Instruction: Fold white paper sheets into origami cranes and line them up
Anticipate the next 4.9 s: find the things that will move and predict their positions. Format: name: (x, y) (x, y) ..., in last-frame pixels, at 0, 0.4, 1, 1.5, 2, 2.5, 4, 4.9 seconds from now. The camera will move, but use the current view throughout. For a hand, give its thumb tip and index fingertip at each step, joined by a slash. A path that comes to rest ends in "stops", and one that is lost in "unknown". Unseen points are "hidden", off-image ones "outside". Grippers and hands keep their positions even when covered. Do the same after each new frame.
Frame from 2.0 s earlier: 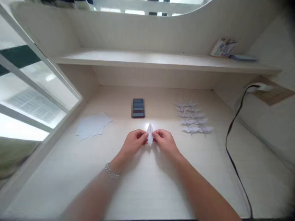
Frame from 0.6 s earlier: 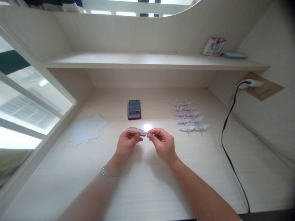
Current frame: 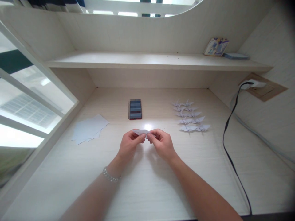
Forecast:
partly folded white origami paper: (143, 133) (146, 135) (145, 135) (145, 137) (147, 137) stops
left hand: (145, 135)/(145, 136) (145, 134)/(145, 136) (142, 132)/(142, 134) (149, 141)/(146, 135) (149, 140)/(146, 134) (145, 135)/(144, 133) (147, 135)/(146, 131) (148, 136)/(147, 134)

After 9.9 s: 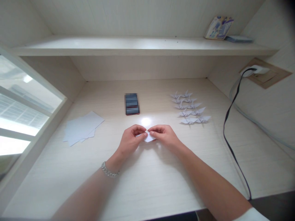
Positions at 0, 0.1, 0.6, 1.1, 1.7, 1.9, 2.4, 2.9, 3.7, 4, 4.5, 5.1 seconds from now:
right hand: (150, 134)/(147, 132) (151, 133)/(148, 130) (151, 133)/(150, 129) (150, 133)/(150, 135) stops

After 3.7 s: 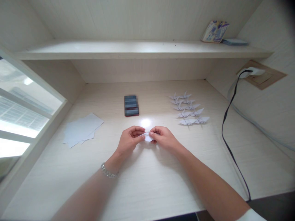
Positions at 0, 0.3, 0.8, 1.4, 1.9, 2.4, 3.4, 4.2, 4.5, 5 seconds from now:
partly folded white origami paper: (148, 136) (147, 137) (147, 137) (148, 136) (148, 136) (149, 142) stops
right hand: (149, 134)/(150, 137) (150, 135)/(149, 138) (149, 134)/(149, 138) (149, 134)/(149, 138) (149, 133)/(148, 137) (152, 140)/(152, 142) (153, 140)/(150, 138) (152, 139)/(151, 142) (154, 138)/(153, 141) (156, 139)/(151, 141)

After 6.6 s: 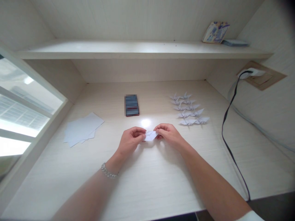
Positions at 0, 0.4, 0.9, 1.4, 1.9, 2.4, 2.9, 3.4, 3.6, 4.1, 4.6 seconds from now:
partly folded white origami paper: (150, 136) (146, 128) (146, 129) (148, 131) (148, 133) (148, 137) (149, 137) (148, 136) stops
left hand: (146, 136)/(146, 132) (143, 130)/(142, 126) (145, 131)/(144, 127) (141, 129)/(140, 125) (147, 134)/(146, 133) (147, 136)/(147, 134) (147, 136)/(147, 135) (146, 135)/(146, 132) (146, 135)/(146, 131) stops
right hand: (156, 131)/(154, 132) (151, 130)/(147, 126) (149, 131)/(144, 128) (150, 131)/(149, 131) (149, 134)/(147, 133) stops

